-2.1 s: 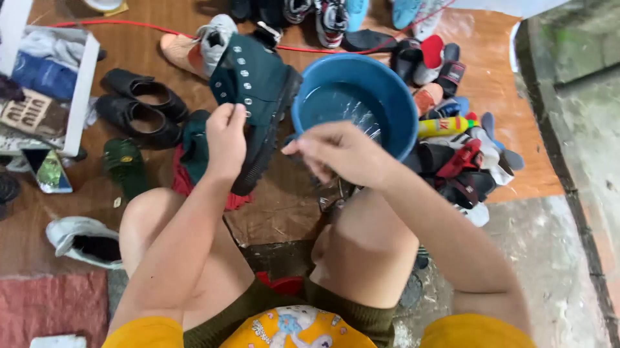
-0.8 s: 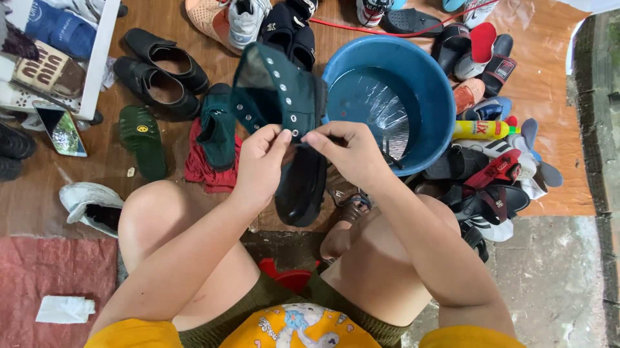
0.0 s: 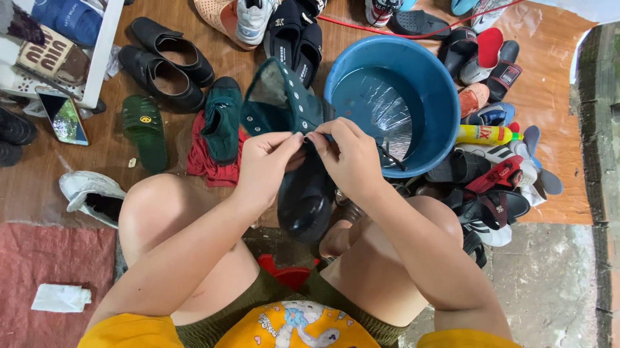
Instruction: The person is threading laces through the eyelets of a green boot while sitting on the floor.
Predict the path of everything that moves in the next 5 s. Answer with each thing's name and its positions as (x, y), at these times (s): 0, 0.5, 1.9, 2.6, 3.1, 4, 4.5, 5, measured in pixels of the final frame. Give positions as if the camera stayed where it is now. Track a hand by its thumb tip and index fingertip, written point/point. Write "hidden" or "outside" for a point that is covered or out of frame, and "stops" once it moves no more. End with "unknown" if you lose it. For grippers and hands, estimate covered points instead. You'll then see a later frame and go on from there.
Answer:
green high-top boot with black toe: (295, 145) (294, 147) (359, 124) (366, 113) (331, 120) (299, 120) (292, 107) (275, 121)
teal shoelace: (312, 140) (303, 139) (226, 88) (252, 123) (326, 144) (281, 176) (286, 170) (388, 128)
left hand: (299, 140)/(302, 138) (295, 147)/(302, 137) (29, 74)/(52, 52) (110, 52)/(109, 49) (312, 109)/(293, 127) (295, 122)/(288, 133) (292, 125)/(293, 142) (272, 132)/(261, 159)
right hand: (314, 131)/(320, 132) (303, 135)/(312, 131) (399, 111)/(404, 131) (411, 102)/(414, 123) (382, 106)/(385, 135) (315, 140)/(318, 139) (302, 150)/(299, 148) (482, 80)/(495, 75)

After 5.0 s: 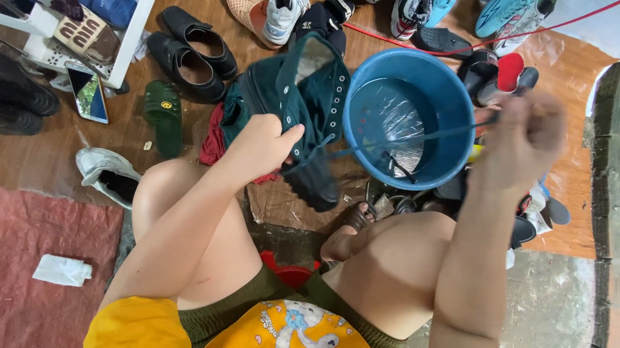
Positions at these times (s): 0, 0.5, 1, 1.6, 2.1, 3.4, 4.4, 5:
green high-top boot with black toe: (302, 121) (303, 130) (319, 140) (316, 140) (307, 122) (373, 126) (389, 119) (336, 119)
teal shoelace: (412, 139) (436, 147) (315, 176) (309, 172) (298, 160) (275, 92) (257, 92) (316, 111)
left hand: (298, 131)/(284, 157) (287, 133)/(269, 154) (303, 136)/(280, 167) (307, 141)/(279, 171) (307, 130)/(287, 164) (174, 71)/(169, 85) (52, 51)/(80, 44) (315, 65)/(310, 86)
right hand: (514, 102)/(528, 98) (546, 118)/(555, 126) (315, 174)/(312, 168) (311, 175)/(312, 169) (292, 173)/(304, 154) (385, 117)/(383, 123) (399, 107)/(400, 111) (348, 106)/(349, 108)

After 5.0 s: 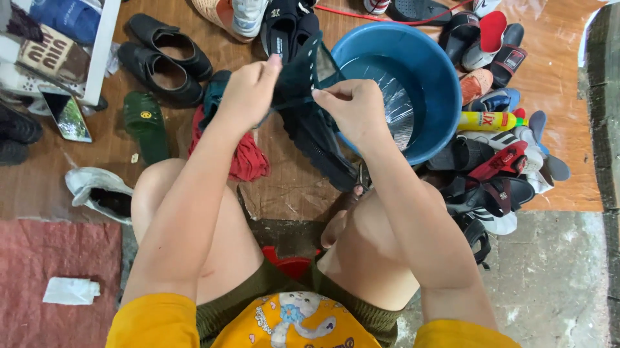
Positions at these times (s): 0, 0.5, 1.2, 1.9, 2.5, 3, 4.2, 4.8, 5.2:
green high-top boot with black toe: (310, 108) (297, 128) (302, 78) (292, 78) (298, 86) (293, 99) (283, 137) (290, 146) (282, 138)
teal shoelace: (289, 102) (263, 134) (303, 83) (301, 82) (304, 101) (300, 114) (303, 127) (294, 122) (301, 123)
left hand: (278, 55)/(281, 77) (294, 103)/(278, 112) (242, 54)/(243, 83) (225, 51)/(235, 78) (250, 61)/(243, 93) (258, 75)/(252, 113) (279, 106)/(281, 94) (279, 104)/(290, 93) (274, 103)/(289, 99)
right hand: (319, 93)/(322, 94) (283, 118)/(283, 117) (360, 91)/(350, 60) (365, 87)/(362, 86) (339, 84)/(344, 96) (336, 88)/(339, 108) (310, 123)/(306, 123) (310, 118)/(303, 118) (320, 112)/(320, 114)

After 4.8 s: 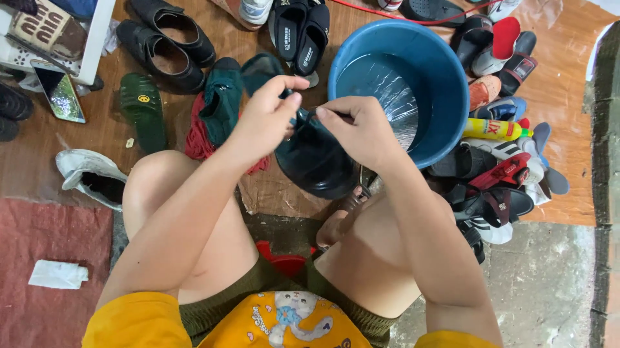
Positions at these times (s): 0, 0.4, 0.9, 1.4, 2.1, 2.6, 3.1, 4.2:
green high-top boot with black toe: (302, 140) (294, 131) (301, 132) (292, 133) (273, 172) (265, 179) stops
teal shoelace: (308, 116) (315, 118) (323, 123) (311, 129) (314, 166) (293, 198) (273, 201) (259, 167)
left hand: (294, 96)/(306, 85) (289, 94)/(305, 91) (286, 99)/(302, 98) (281, 101)/(274, 112) (254, 176)/(255, 172) (241, 192)/(239, 189) (212, 165)/(211, 168) (227, 153)/(209, 150)
right hand: (326, 113)/(318, 113) (335, 108)/(334, 109) (334, 108)/(341, 107) (323, 121)/(328, 119) (345, 146)/(353, 147) (348, 171)/(354, 172) (283, 230)/(279, 214) (360, 173)/(359, 173)

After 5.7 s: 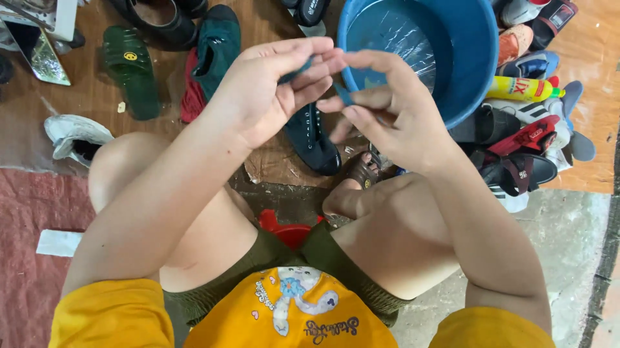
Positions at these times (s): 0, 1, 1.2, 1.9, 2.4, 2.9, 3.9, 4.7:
green high-top boot with black toe: (312, 137) (312, 137) (312, 137) (300, 134) (288, 119) (297, 130) stops
teal shoelace: (334, 87) (331, 84) (348, 83) (370, 122) (322, 100) (327, 61) (330, 61) (337, 49)
left hand: (302, 49)/(325, 43) (285, 36)/(352, 66) (306, 30)/(361, 69) (280, 88)/(257, 73) (306, 62)/(308, 66) (293, 17)/(310, 3) (328, 71)/(324, 73) (341, 54)/(339, 48)
right hand: (354, 113)/(354, 59) (332, 107)/(326, 83) (361, 80)/(360, 83) (459, 55)/(416, 102) (366, 30)/(348, 78) (300, 79)/(312, 48) (306, 106)/(314, 11) (308, 101)/(306, 87)

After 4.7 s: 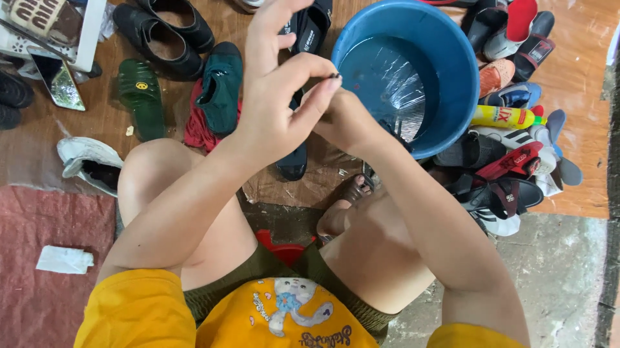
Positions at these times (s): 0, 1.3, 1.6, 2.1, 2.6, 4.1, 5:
green high-top boot with black toe: (293, 157) (293, 157) (293, 157) (293, 157) (293, 157) (276, 69) (286, 58)
teal shoelace: (334, 79) (331, 75) (330, 104) (309, 140) (270, 155) (264, 160) (264, 150)
left hand: (336, 84)/(335, 79) (334, 68)/(330, 63) (332, 82)/(331, 81) (283, 112)/(264, 122) (290, 165)/(278, 159) (276, 153)/(278, 161) (243, 140)/(253, 149)
right hand: (310, 123)/(308, 111) (317, 102)/(325, 91) (336, 101)/(339, 99) (337, 130)/(330, 132) (288, 148)/(288, 147) (284, 151)/(282, 154) (293, 144)/(289, 151)

